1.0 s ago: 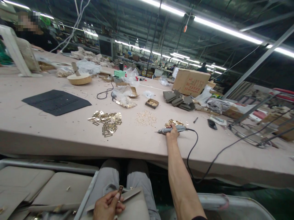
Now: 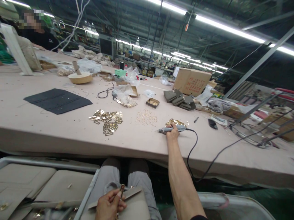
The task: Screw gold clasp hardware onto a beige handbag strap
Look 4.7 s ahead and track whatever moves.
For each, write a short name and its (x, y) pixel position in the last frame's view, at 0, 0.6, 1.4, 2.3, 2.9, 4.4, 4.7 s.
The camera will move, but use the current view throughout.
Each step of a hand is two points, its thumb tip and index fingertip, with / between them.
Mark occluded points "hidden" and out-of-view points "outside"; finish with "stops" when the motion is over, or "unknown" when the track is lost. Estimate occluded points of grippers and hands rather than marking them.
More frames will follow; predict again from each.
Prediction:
gray corded electric screwdriver: (172, 129) (167, 128) (169, 128) (169, 129) (169, 129) (139, 174) (136, 176)
beige handbag: (130, 207) (129, 206) (129, 207) (128, 208) (128, 209) (118, 219) (117, 219)
right hand: (172, 121)/(174, 125) (167, 121)/(170, 123) (168, 121)/(171, 124) (169, 121)/(171, 124) (169, 121)/(171, 124) (131, 167)/(134, 169) (128, 169)/(130, 171)

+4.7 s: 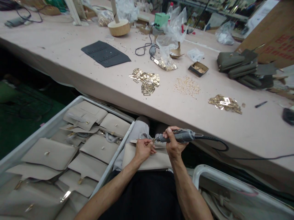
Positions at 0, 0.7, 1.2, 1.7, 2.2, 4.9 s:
gray corded electric screwdriver: (176, 136) (171, 138) (170, 138) (200, 142) (207, 145) (214, 97)
right hand: (169, 129)/(169, 131) (160, 133)/(163, 136) (159, 132)/(162, 135) (191, 134)/(193, 135) (201, 137)/(204, 138) (219, 89)/(219, 93)

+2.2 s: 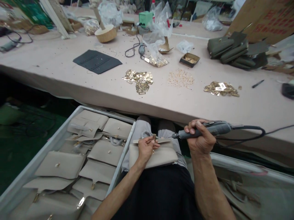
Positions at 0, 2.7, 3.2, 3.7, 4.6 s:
gray corded electric screwdriver: (203, 130) (207, 85) (208, 84) (212, 84) (176, 126)
beige handbag: (154, 154) hidden hidden (166, 143) (154, 152)
gold clasp: (154, 136) hidden hidden (158, 130) (155, 133)
right hand: (197, 124)/(200, 124) (211, 76)/(211, 79) (211, 76)/(212, 79) (216, 77)/(217, 80) (169, 123)/(171, 123)

